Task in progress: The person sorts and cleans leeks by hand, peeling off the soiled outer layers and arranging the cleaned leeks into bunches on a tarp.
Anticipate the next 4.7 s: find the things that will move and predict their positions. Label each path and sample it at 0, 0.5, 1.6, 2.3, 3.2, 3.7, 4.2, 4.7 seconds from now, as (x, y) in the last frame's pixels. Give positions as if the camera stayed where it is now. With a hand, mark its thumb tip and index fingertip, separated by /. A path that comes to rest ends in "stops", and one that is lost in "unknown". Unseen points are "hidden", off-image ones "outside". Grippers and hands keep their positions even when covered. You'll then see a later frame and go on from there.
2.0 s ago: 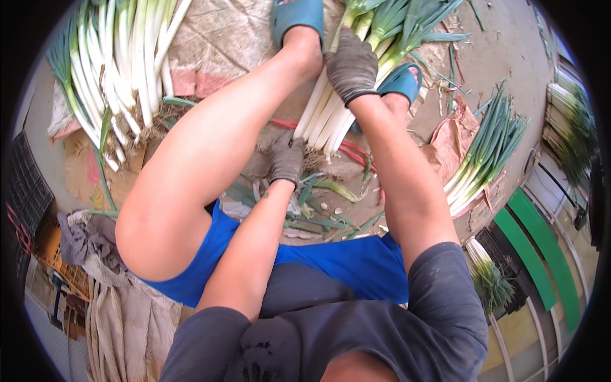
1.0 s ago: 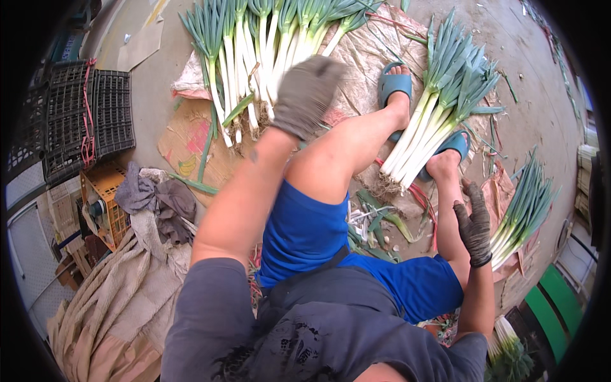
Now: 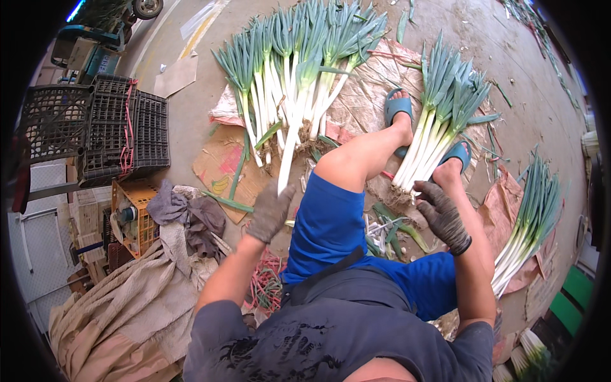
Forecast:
leek with white stalk and green leaves: (300, 107) (473, 113) (442, 145) (440, 147) hidden hidden hidden hidden
leek with white stalk and green leaves: hidden hidden hidden hidden (314, 75) (318, 72) (393, 133) (495, 146)
left hand: (292, 187)/(288, 189) (425, 188)/(420, 174) (415, 211)/(413, 213) (416, 209)/(415, 215) (328, 112)/(310, 109) (310, 112)/(313, 117) (346, 230)/(347, 241) (445, 203)/(438, 192)
right hand: (418, 205)/(418, 186) (478, 107)/(475, 95) (451, 137)/(455, 139) (431, 159)/(443, 144) (447, 163)/(455, 146) (434, 171)/(440, 152) (399, 192)/(389, 169) (496, 140)/(493, 136)

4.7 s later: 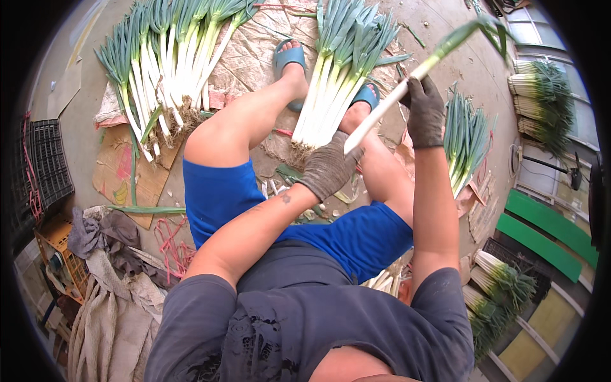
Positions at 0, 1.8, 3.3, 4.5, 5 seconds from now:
leek with white stalk and green leaves: hidden hidden (256, 114) (342, 90) hidden
left hand: (355, 154)/(344, 142) (239, 48)/(235, 56) (263, 228)/(258, 238) (305, 157)/(301, 160) (181, 71)/(174, 74)
right hand: (410, 77)/(406, 74) (379, 139)/(383, 117) (249, 134)/(242, 121) (335, 84)/(347, 72) (381, 129)/(383, 111)

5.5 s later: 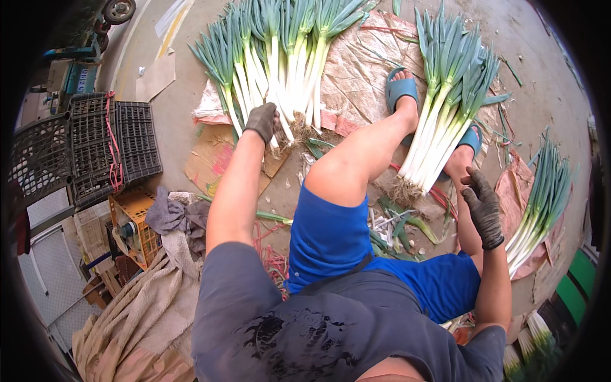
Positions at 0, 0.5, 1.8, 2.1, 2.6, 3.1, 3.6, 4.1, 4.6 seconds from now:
leek with white stalk and green leaves: (254, 69) (342, 165) (423, 105) (437, 109) (431, 112) (432, 110) (437, 104) (432, 105) (435, 99)
left hand: (272, 108)/(274, 112) (328, 266)/(328, 271) (397, 178)/(392, 172) (402, 171)/(394, 169) (392, 168)/(388, 168) (395, 174)/(390, 169) (393, 176)/(388, 172) (394, 175)/(391, 172) (443, 156)/(438, 148)
right hand: (464, 191)/(466, 169) (341, 207)/(338, 180) (415, 124)/(426, 115) (411, 151)/(417, 145) (407, 149)/(411, 146) (408, 146)/(413, 144) (415, 121)/(422, 124) (423, 122)/(431, 123) (492, 178)/(492, 166)

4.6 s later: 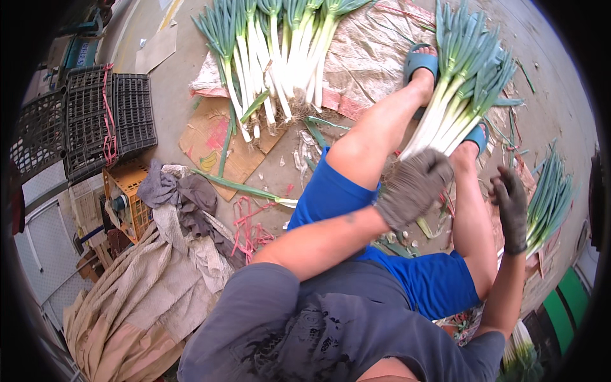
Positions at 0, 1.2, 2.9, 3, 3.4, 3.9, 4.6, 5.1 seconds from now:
leek with white stalk and green leaves: hidden (250, 50) (446, 112) (453, 118) (452, 120) hidden hidden hidden
leek with white stalk and green leaves: hidden hidden hidden hidden hidden (318, 35) (271, 39) (294, 75)
left hand: (450, 152)/(446, 142) (266, 73)/(268, 77) (410, 181)/(408, 181) (411, 182)/(410, 183) (411, 182)/(410, 185) (444, 203)/(436, 190) (276, 87)/(263, 88) (297, 172)/(300, 180)
right hand: (497, 182)/(498, 170) (478, 192)/(482, 174) (448, 108)/(458, 104) (451, 111)/(462, 108) (452, 113)/(461, 113) (456, 185)/(455, 168) (461, 218)/(465, 213) (369, 172)/(371, 146)

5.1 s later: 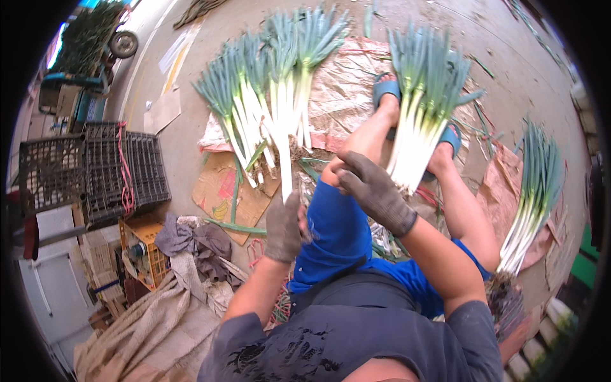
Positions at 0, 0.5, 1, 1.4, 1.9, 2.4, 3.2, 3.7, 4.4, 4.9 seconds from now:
leek with white stalk and green leaves: (282, 117) (491, 207) (472, 133) (437, 132) (440, 135) (441, 123) hidden hidden hidden hidden
leek with white stalk and green leaves: hidden hidden hidden hidden hidden (279, 99) (264, 104) (310, 128) (439, 133) (427, 131)
left hand: (296, 191)/(300, 198) (427, 267)/(421, 261) (433, 204)/(425, 201) (415, 201)/(413, 206) (416, 203)/(413, 206) (432, 201)/(432, 197) (278, 145)/(282, 146) (335, 238)/(333, 237) (407, 196)/(401, 200) (412, 202)/(409, 205)
right hand: (346, 174)/(346, 158) (499, 173)/(491, 171) (476, 110)/(469, 112) (434, 124)/(441, 124) (440, 125)/(448, 125) (467, 143)/(467, 137) (456, 172)/(454, 159) (349, 177)/(341, 155) (427, 128)/(438, 118) (433, 129)/(439, 119)

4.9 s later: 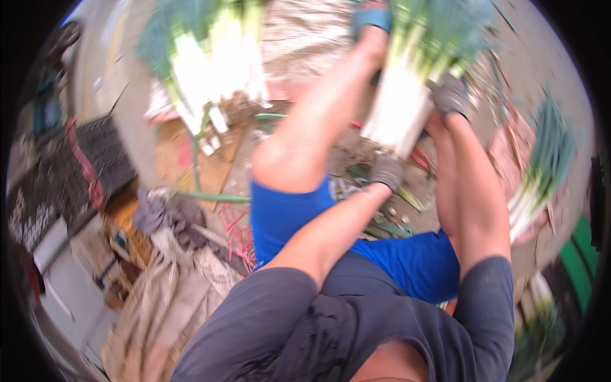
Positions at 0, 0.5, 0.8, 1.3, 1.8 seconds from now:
leek with white stalk and green leaves: hidden hidden (232, 31) (244, 23) (343, 76)
left hand: (406, 167)/(401, 167) (280, 75)/(281, 73) (247, 67)/(237, 67) (253, 84)/(263, 83) (308, 243)/(298, 217)
right hand: (447, 87)/(457, 76) (491, 148)/(496, 125) (472, 162)/(477, 138) (469, 159)/(473, 133) (355, 44)/(347, 53)

